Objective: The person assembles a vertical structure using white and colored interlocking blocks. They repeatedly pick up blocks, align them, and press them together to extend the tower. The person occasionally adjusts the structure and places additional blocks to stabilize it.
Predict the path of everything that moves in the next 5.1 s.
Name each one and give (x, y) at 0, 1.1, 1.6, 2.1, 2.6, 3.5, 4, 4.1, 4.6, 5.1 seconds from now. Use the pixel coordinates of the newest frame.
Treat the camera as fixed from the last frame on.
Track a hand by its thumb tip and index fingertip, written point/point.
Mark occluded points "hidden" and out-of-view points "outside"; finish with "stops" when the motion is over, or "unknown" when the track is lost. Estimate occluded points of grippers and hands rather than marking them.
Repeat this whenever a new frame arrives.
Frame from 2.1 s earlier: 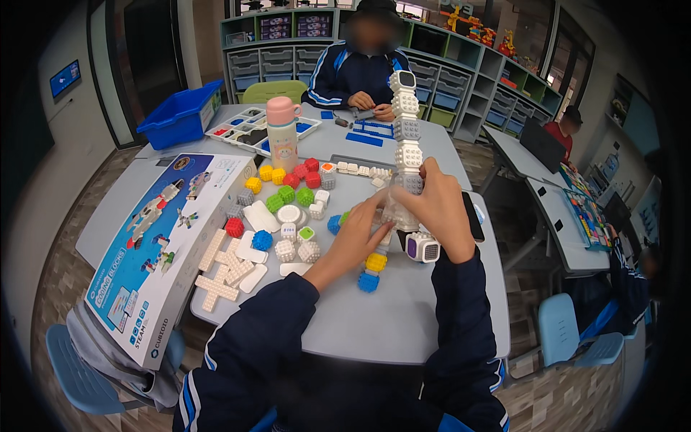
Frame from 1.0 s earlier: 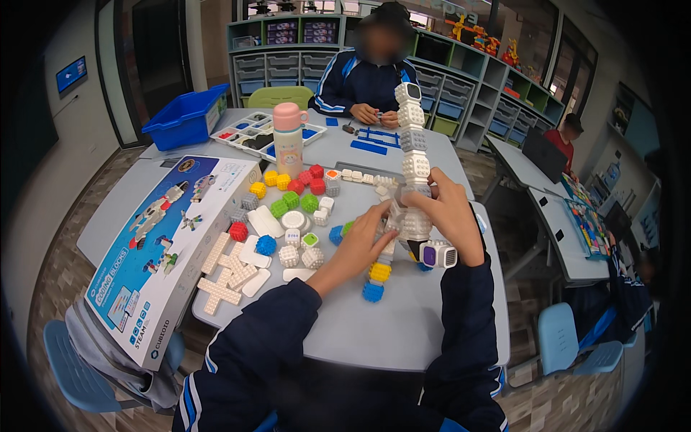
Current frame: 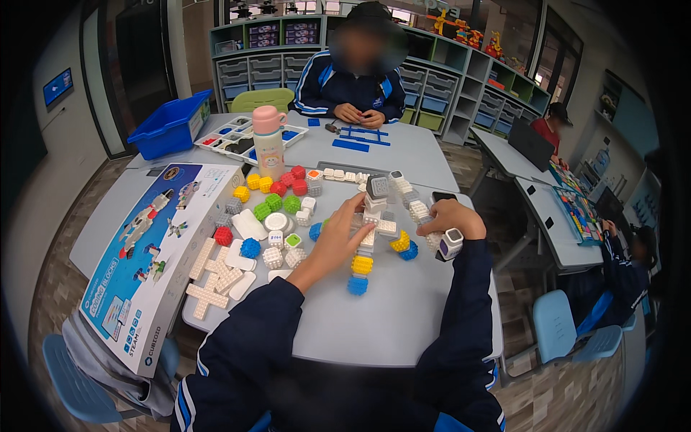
long white and gray block column with purple-faced end: (419, 212) hidden hidden hidden hidden hidden (408, 222) stops
translucent gray cube block: (378, 188) (380, 186) (372, 187) (375, 189) (371, 187) (367, 183) (372, 186) (372, 187) (373, 184) (394, 171)
right hand: (421, 236)/(434, 225) (367, 184)/(391, 178) (373, 190)/(391, 179) (371, 189)/(390, 180) (366, 190)/(381, 177) (365, 193)/(375, 186) (378, 171)/(389, 177) (382, 168)/(388, 182) (359, 192)/(382, 183) (393, 167)/(406, 165)

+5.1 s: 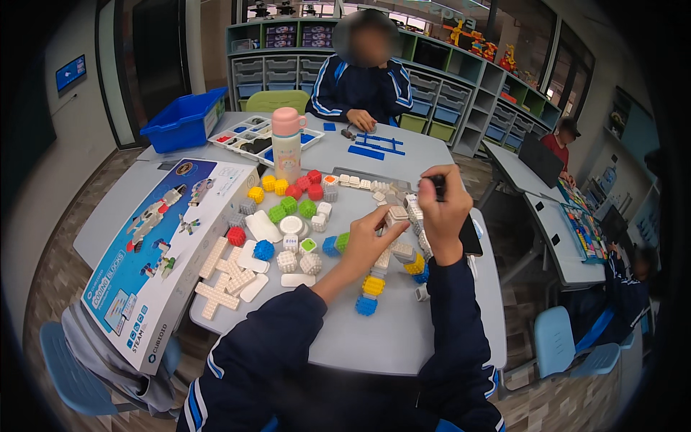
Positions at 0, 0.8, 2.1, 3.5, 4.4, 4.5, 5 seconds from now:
translucent gray cube block: (434, 188) (396, 210) (391, 208) (390, 208) (401, 199) (398, 198) (407, 221)
white cube block with blue face: (396, 217) (385, 232) (373, 224) (362, 231) (338, 212) stops
left hand: (404, 228)/(395, 210) (406, 243)/(392, 226) (388, 239)/(375, 221) (358, 186)/(372, 226) (338, 180)/(350, 210) (333, 179)/(346, 205) (335, 186)/(348, 207)
right hand: (416, 179)/(428, 177) (382, 229)/(397, 211) (365, 229)/(384, 223) (360, 221)/(385, 214) (401, 185)/(393, 209) (400, 184)/(396, 208) (401, 211)/(401, 219)

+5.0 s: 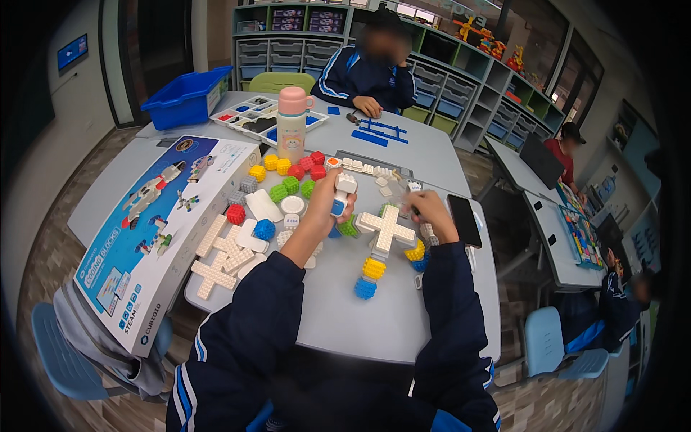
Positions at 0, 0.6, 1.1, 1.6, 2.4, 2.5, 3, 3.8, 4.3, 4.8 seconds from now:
translucent gray cube block: (408, 208) hidden hidden hidden (439, 197) stops
white cube block with blue face: (343, 193) (351, 204) (361, 202) (377, 185) (375, 187) (384, 180) (382, 185) (366, 192) (367, 200) (359, 205)
left hand: (340, 168)/(352, 189) (351, 172)/(360, 195) (355, 170)/(365, 180) (356, 176)/(377, 184) (379, 199)/(371, 167) (372, 189)/(377, 175) (363, 195)/(371, 176) (380, 217)/(375, 190) (369, 220)/(368, 202) (369, 212)/(369, 195)
right hand: (403, 197)/(402, 206) (399, 172)/(392, 180) (369, 197)/(381, 186) (383, 177)/(390, 168) (393, 172)/(395, 182) (398, 171)/(401, 171) (390, 203)/(393, 177) (389, 212)/(401, 193) (376, 211)/(390, 191) (363, 201)/(384, 206)

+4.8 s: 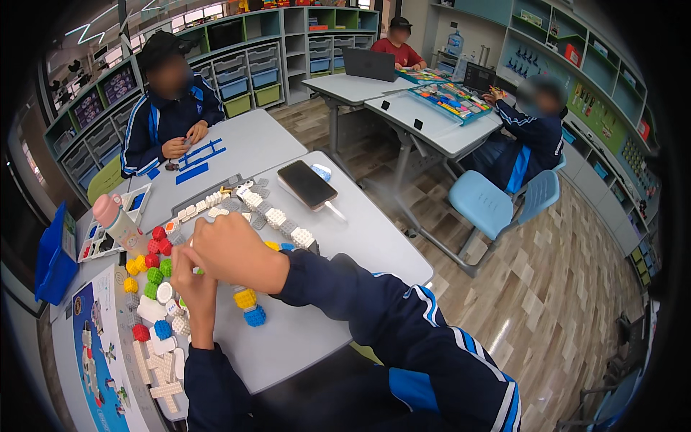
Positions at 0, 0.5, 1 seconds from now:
white cube block with blue face: (195, 260) (202, 247) (202, 245)
left hand: (211, 255)/(199, 244) (211, 249)/(195, 232) (217, 250)/(200, 227)
right hand: (192, 258)/(211, 246) (207, 255)/(216, 228) (214, 266)/(194, 236)

